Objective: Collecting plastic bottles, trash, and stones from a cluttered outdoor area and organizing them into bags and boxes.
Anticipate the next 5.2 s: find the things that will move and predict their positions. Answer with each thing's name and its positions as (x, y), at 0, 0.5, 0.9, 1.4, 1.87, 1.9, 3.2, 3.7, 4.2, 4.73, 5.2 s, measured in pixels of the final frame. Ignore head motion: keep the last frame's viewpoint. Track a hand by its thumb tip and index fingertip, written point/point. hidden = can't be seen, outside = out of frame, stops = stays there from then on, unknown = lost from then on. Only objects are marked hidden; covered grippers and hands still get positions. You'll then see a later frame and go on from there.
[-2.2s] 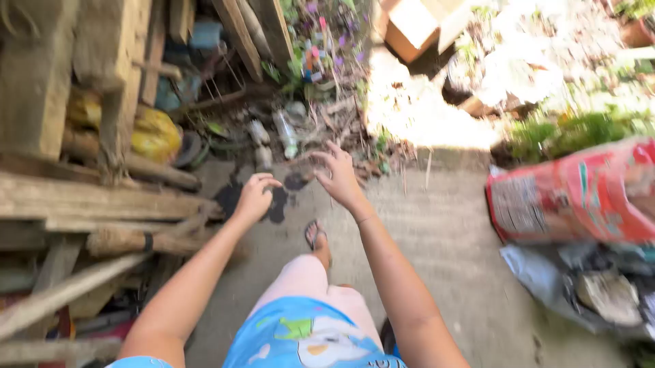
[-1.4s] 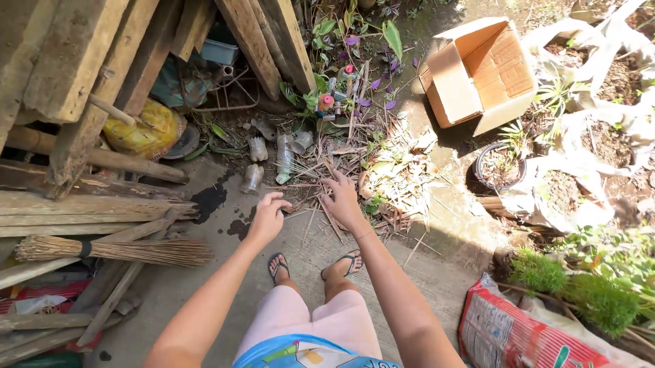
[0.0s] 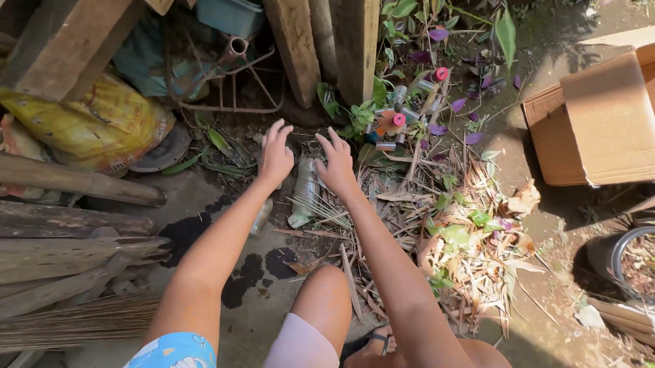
blue square plastic tub: (230, 14) (230, 14) (248, 3) outside outside outside (287, 86) (294, 169) (229, 211) (203, 241) (203, 241)
left hand: (285, 151)/(290, 128) (242, 17)/outside outside outside outside outside (256, 135)/(260, 138) (300, 226)/(302, 216) (252, 261)/(250, 247) (236, 273)/(226, 258) (266, 221)/(265, 211)
right hand: (315, 163)/(318, 135) (289, 133)/(280, 103) (312, 136)/(306, 109) (321, 146)/(318, 121) (317, 148)/(314, 124) (316, 148)/(313, 123) (342, 163)/(348, 136) (314, 204)/(321, 178) (252, 239)/(244, 210) (240, 246)/(227, 230) (275, 217)/(267, 195)

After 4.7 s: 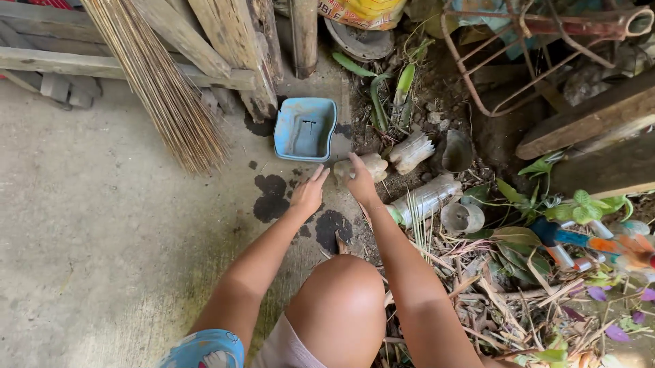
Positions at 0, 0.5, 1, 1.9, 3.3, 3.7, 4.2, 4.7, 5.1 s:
dark muddy cut bottle piece: (454, 150) (454, 150) (454, 157) (301, 122) (304, 140) stops
clear cut-off bottle top: (462, 218) (462, 218) (463, 224) (450, 168) hidden (358, 149) stops
brownish dirty half bottle: (363, 169) (363, 169) (363, 169) (363, 169) (369, 111) (355, 101) (362, 92) stops
long clear plastic bottle: (428, 198) (428, 198) (428, 198) (428, 198) (428, 198) (428, 198) (428, 198) (442, 198) (405, 118)
white and green plastic cup: (395, 214) (395, 214) (395, 214) (395, 214) (382, 226) (380, 210) (443, 215) (471, 227) (427, 167)
left hand: (319, 191)/(327, 170) (385, 181)/(392, 173) (440, 180)/(442, 176) (319, 148)/(320, 145) (364, 132)/(366, 136) (358, 143)/(361, 139) (432, 203)/(446, 196) (418, 204)/(417, 204) (386, 156)/(386, 156)
right hand: (345, 175)/(351, 152) (397, 186)/(414, 164) (459, 233)/(473, 227) (420, 202)/(445, 183) (393, 234)/(387, 214) (382, 221)/(393, 213) (437, 226)/(466, 212) (463, 228)/(496, 225) (412, 178)/(444, 165)

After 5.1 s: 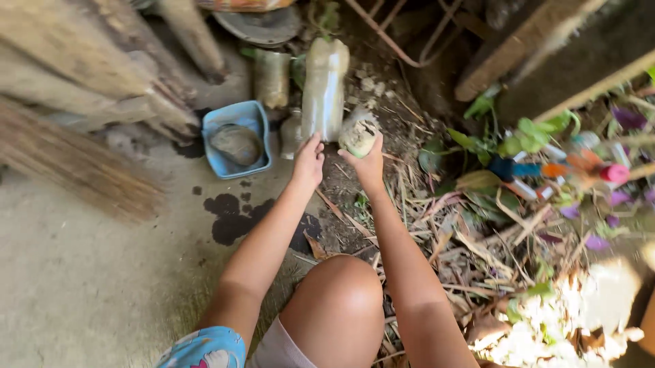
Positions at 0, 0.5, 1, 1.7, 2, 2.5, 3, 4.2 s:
long clear plastic bottle: (323, 90) (338, 92) stops
short muddy bottle bottom: (354, 129) (354, 129) (361, 121) (357, 149) (353, 146) (309, 65) (340, 57) (340, 57)
white and green plastic cup: (359, 134) (359, 151) (380, 147) (407, 156) (397, 153) (396, 162) (451, 193) (487, 249)
left hand: (317, 136)/(318, 135) (342, 148)/(345, 139) (361, 134)/(372, 116) (341, 126)/(338, 132) (327, 149)/(329, 151) (296, 112)/(301, 109) (463, 189)/(460, 172) (521, 262)/(506, 239)
right hand: (339, 152)/(369, 129) (344, 159)/(360, 149) (366, 153)/(379, 144) (391, 155)/(407, 147) (382, 155)/(400, 147) (384, 168)/(405, 159) (438, 197)/(459, 193) (579, 266)/(576, 260)

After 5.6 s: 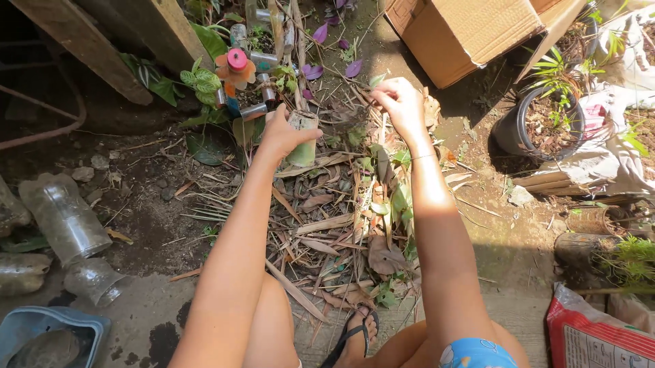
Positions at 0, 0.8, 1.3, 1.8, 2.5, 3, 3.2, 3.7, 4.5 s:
white and green plastic cup: (302, 140) (320, 122) (356, 104) (404, 140) (510, 234) (304, 203) (363, 224) (380, 216) (329, 191)
thin dark twig: (360, 92) hidden hidden (447, 92) (490, 140) hidden hidden hidden hidden
bunch of dry leaves: hidden hidden hidden hidden hidden hidden (426, 239) (426, 239) (392, 190)
left hand: (319, 136)/(284, 104) (315, 101)/(333, 101) (352, 75)/(379, 81) (426, 116)/(440, 108) (591, 221)/(562, 176) (340, 193)/(308, 138) (386, 221)/(347, 151) (394, 199)/(376, 176) (333, 170)/(322, 161)
right hand: (374, 93)/(374, 93) (335, 167)/(338, 153) (439, 174)/(437, 174) (437, 195)/(435, 186) (378, 151)/(376, 144) (378, 166)/(381, 179) (371, 176)/(375, 183) (378, 178)/(376, 187) (409, 220)/(411, 210)

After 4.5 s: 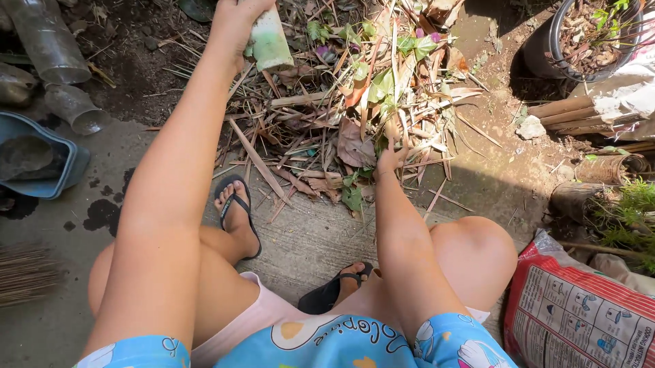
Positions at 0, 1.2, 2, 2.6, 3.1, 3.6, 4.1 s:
white and green plastic cup: (270, 41) (292, 82) (288, 102) (272, 100) (279, 104) (296, 91) (281, 103)
small green bottle: hidden hidden (331, 67) (285, 59) (302, 64) (309, 46) (292, 66)
small gray stone: hidden hidden hidden hidden hidden (334, 134) (308, 115)
bunch of dry leaves: (377, 102) (340, 69) stops
left hand: (270, 5)/(266, 0) (298, 47)/(294, 45) (314, 93)/(297, 56) (295, 76)/(280, 63) (305, 75)/(303, 67) (318, 65)/(304, 52) (300, 79)/(285, 83)
right hand: (390, 142)/(396, 135) (311, 150)/(308, 147) (316, 89)/(325, 69) (323, 124)/(331, 123) (336, 67)/(342, 70) (335, 135)/(334, 130) (312, 131)/(326, 118)

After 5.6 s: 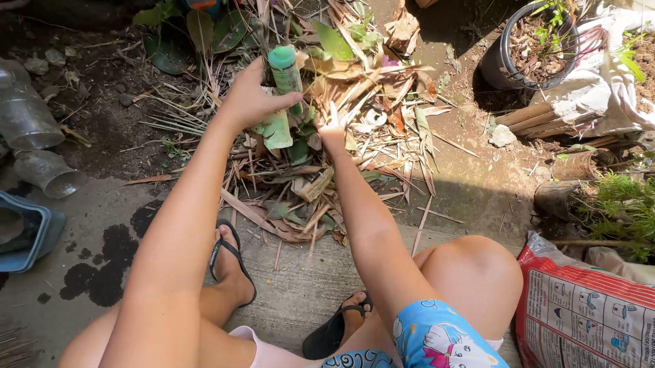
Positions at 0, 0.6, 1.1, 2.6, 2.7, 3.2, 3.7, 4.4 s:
white and green plastic cup: (274, 127) (262, 120) (263, 108) (261, 111) (261, 116) (256, 108) (255, 107) (223, 70)
small green bottle: (287, 78) (267, 74) (262, 57) (265, 68) (268, 73) (262, 63) (262, 61) outside
beige bottle bunched with white plastic scrap: hidden hidden hidden (335, 116) (340, 100) (353, 83) (305, 77) (334, 77)
bunch of dry leaves: (353, 87) (311, 88) (311, 88) (311, 88) (311, 88) (311, 88) hidden hidden
left hand: (299, 99)/(283, 60) (281, 92)/(266, 65) (277, 74)/(262, 54) (277, 79)/(263, 67) (279, 87)/(269, 76) (272, 76)/(263, 73) (267, 68)/(273, 72) outside/(254, 22)
right hand: (315, 120)/(334, 100) (362, 113)/(363, 111) (352, 126)/(363, 109) (326, 109)/(335, 106) (330, 105)/(337, 97) (369, 81)/(362, 81) (319, 82)/(337, 55) (330, 87)/(345, 73)

